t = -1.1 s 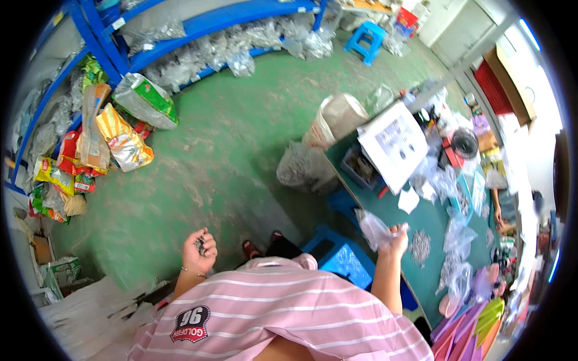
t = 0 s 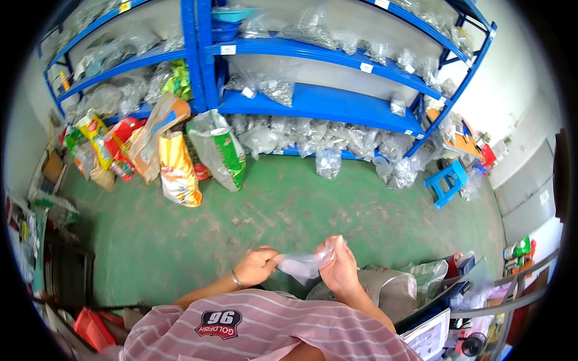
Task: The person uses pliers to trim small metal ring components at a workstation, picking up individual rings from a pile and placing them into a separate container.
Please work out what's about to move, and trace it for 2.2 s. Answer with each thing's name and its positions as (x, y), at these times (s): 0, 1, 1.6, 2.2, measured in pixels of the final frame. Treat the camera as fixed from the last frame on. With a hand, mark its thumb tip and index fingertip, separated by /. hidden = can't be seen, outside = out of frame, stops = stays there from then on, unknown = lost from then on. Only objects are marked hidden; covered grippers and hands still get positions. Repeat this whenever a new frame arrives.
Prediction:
clear labeled plastic bag of metal rings: (303, 264) (317, 128) (346, 153) (354, 276)
handful of small metal rings: hidden (238, 155) (249, 121) (284, 124)
left hand: (279, 257)/(278, 262) (236, 142)/(239, 143) (254, 115)/(255, 117) (296, 121)/(296, 125)
right hand: (337, 240)/(328, 241) (325, 123)/(319, 128) (352, 154)/(346, 158) (356, 283)/(352, 280)

